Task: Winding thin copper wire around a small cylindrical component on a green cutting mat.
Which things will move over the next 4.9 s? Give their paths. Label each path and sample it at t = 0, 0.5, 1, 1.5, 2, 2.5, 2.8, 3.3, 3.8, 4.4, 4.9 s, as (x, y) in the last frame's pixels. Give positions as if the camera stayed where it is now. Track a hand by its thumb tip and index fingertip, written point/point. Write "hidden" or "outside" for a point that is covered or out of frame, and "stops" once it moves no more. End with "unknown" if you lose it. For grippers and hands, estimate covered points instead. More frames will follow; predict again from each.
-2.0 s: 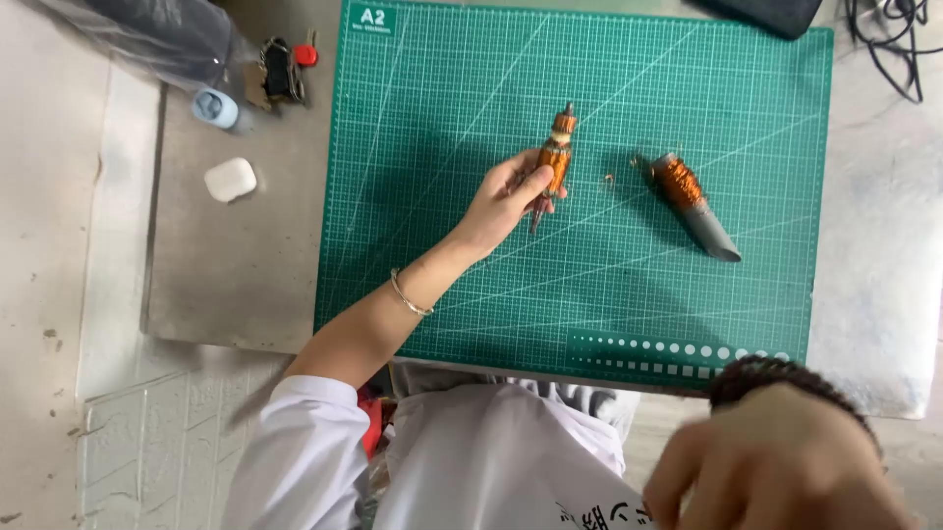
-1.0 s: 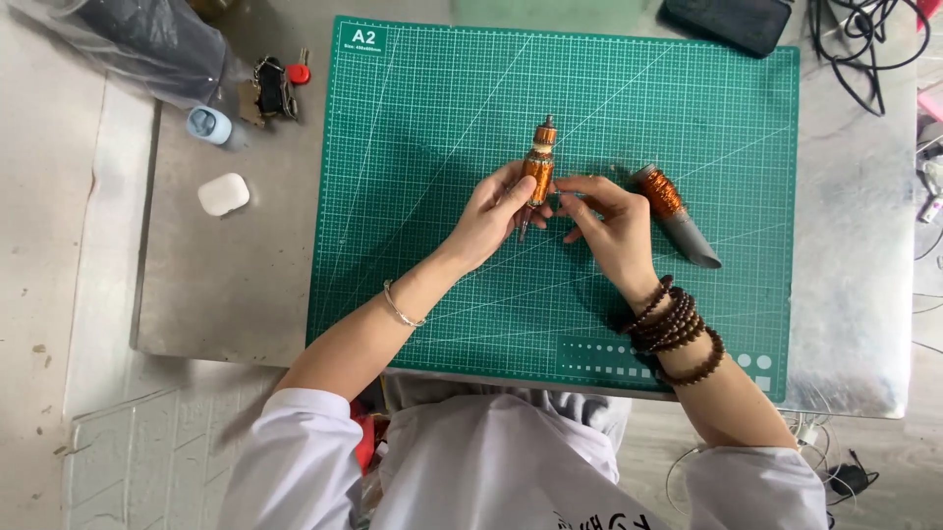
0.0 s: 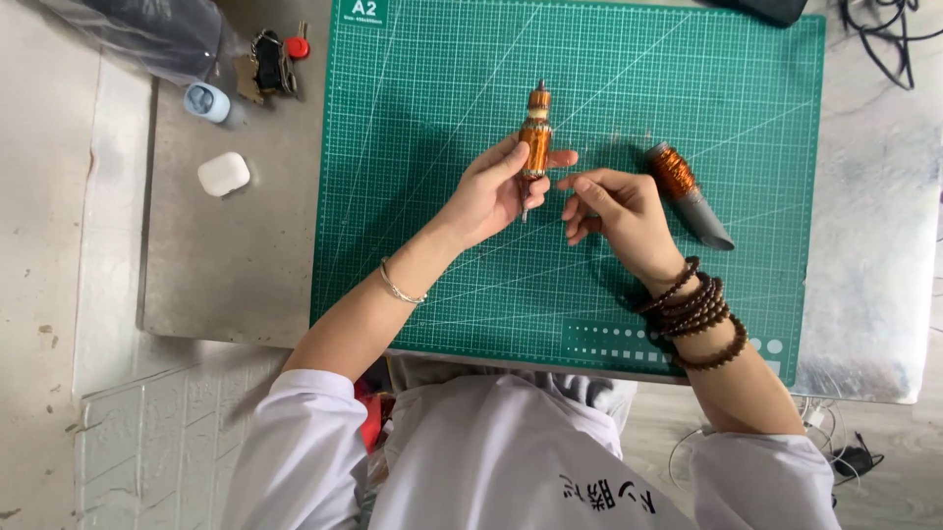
right hand: (580, 179)/(559, 185) (572, 192)/(554, 196) (586, 185)/(567, 183) (582, 191)/(575, 199) (569, 193)/(566, 194) (580, 182)/(566, 189) (577, 182)/(568, 190) (586, 189)/(573, 187) (602, 185)/(588, 186) (566, 202)/(563, 209) (584, 183)/(574, 201)

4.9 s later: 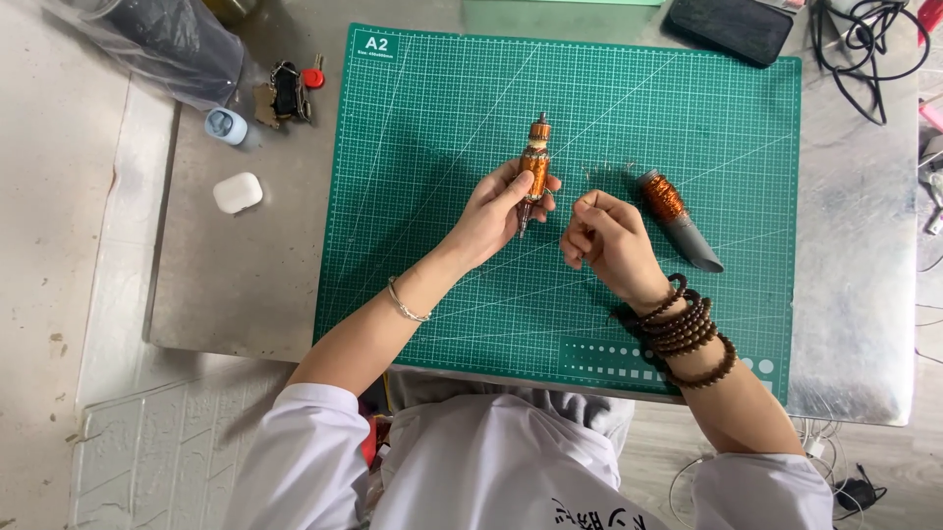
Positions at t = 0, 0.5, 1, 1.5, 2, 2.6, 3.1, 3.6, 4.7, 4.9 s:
copper-wound motor armature: (533, 174) (531, 170) (529, 167) (505, 154) (491, 146) (476, 136) (485, 157) (483, 157) (451, 135) (439, 130)
thin copper wire strand: (575, 200) (600, 172) (607, 170) (601, 173) (602, 161) (624, 153) (632, 156) (621, 162) (602, 143) (602, 140)
left hand: (531, 173)/(547, 168) (527, 172)/(544, 166) (528, 175)/(543, 158) (513, 161)/(505, 128) (508, 158)/(499, 119) (493, 145)/(483, 109) (514, 170)/(497, 128) (513, 167)/(506, 141) (485, 142)/(472, 109) (473, 135)/(461, 102)
right hand: (580, 205)/(571, 222) (634, 184)/(630, 194) (659, 178)/(654, 187) (685, 167)/(675, 174) (697, 157)/(683, 165) (746, 147)/(736, 151) (769, 141)/(762, 149) (761, 138)/(749, 163) (727, 146)/(729, 153) (731, 149)/(725, 144)

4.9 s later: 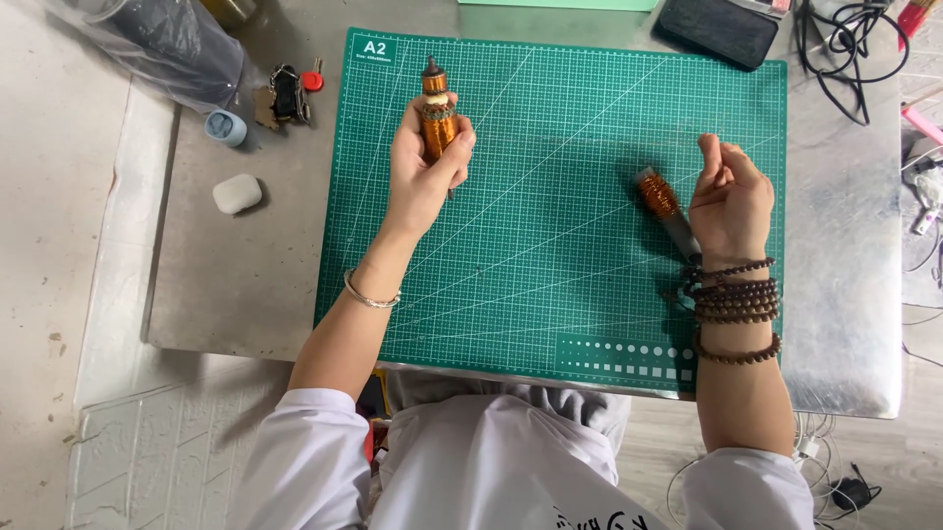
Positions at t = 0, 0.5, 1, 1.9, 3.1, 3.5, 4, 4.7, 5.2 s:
copper-wound motor armature: (439, 131) (448, 135) (503, 174) (521, 166) (538, 178) (543, 180) (542, 180) (538, 182) (544, 189)
thin copper wire strand: (597, 141) (577, 167) (537, 182) (546, 197) (550, 199) (548, 203) (547, 202) (552, 206) (562, 206)
left hand: (472, 135)/(460, 104) (480, 141)/(470, 107) (528, 188)/(521, 152) (528, 185)/(542, 146) (529, 195)/(554, 162) (528, 191)/(551, 159) (533, 192)/(553, 161) (541, 196)/(547, 157) (549, 202)/(559, 161)
right hand: (721, 149)/(715, 145) (701, 164)/(708, 147) (542, 194)/(536, 170) (549, 198)/(549, 198) (548, 196)/(549, 199) (548, 198)/(549, 203) (538, 199)/(539, 202) (550, 207)/(551, 210) (565, 210)/(559, 212)

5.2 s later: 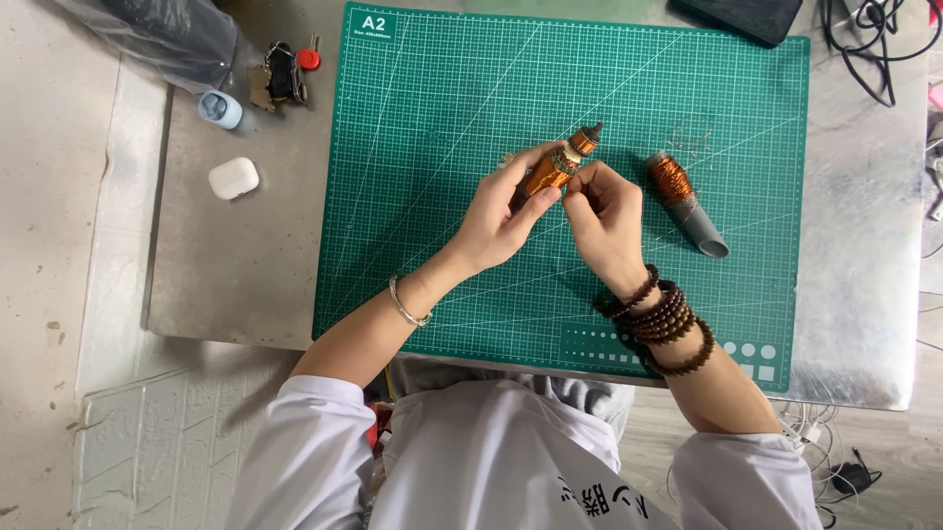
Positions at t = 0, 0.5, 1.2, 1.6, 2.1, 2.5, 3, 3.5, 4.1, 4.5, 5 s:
copper-wound motor armature: (551, 174) (543, 169) (509, 166) (472, 196) (437, 205) (364, 210) (309, 210) (296, 211) (315, 212) (299, 200) (399, 176)
thin copper wire strand: (569, 191) (572, 186) (558, 179) (536, 191) (521, 188) (498, 187) (481, 183) (480, 181) (498, 182) (499, 179) (489, 237)
left hand: (556, 188)/(567, 145) (543, 186)/(551, 142) (512, 188)/(516, 135) (477, 214)/(476, 157) (445, 224)/(440, 164) (375, 231)/(363, 162) (315, 231)/(306, 167) (301, 231)/(288, 166) (324, 234)/(311, 165) (308, 226)/(302, 169) (415, 200)/(406, 155)
right hand: (572, 196)/(566, 198) (580, 191)/(571, 195) (589, 182)/(581, 189) (581, 187)/(576, 194) (597, 178)/(592, 184) (616, 163)/(611, 170) (619, 161)/(618, 167) (639, 155)/(637, 160) (661, 152)/(665, 157) (669, 152)/(675, 155) (629, 181)/(629, 124)

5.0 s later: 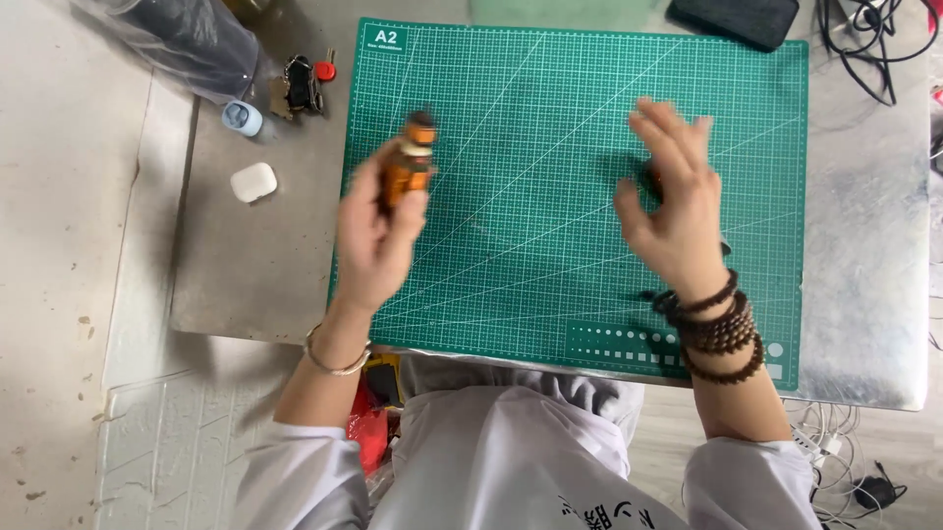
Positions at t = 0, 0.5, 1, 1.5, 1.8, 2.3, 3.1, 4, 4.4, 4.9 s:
copper-wound motor armature: (408, 174) (544, 147) (542, 157) (535, 155) (534, 159) (542, 162) stops
thin copper wire strand: (494, 231) (566, 171) (555, 173) (554, 181) stops
left hand: (423, 196)/(415, 154) (550, 162)/(552, 114) (538, 165)/(551, 129) (533, 162)/(545, 128) (534, 169)/(548, 132) (534, 170)/(548, 131) (532, 164)/(551, 139) (524, 164)/(546, 137) (526, 172)/(550, 145) (531, 178)/(551, 154)
right hand: (629, 178)/(626, 123) (569, 167)/(563, 170) (559, 172)/(553, 175) (557, 180)/(554, 186) (553, 181)/(550, 186) (552, 171)/(551, 178) (551, 175)/(549, 181) stops

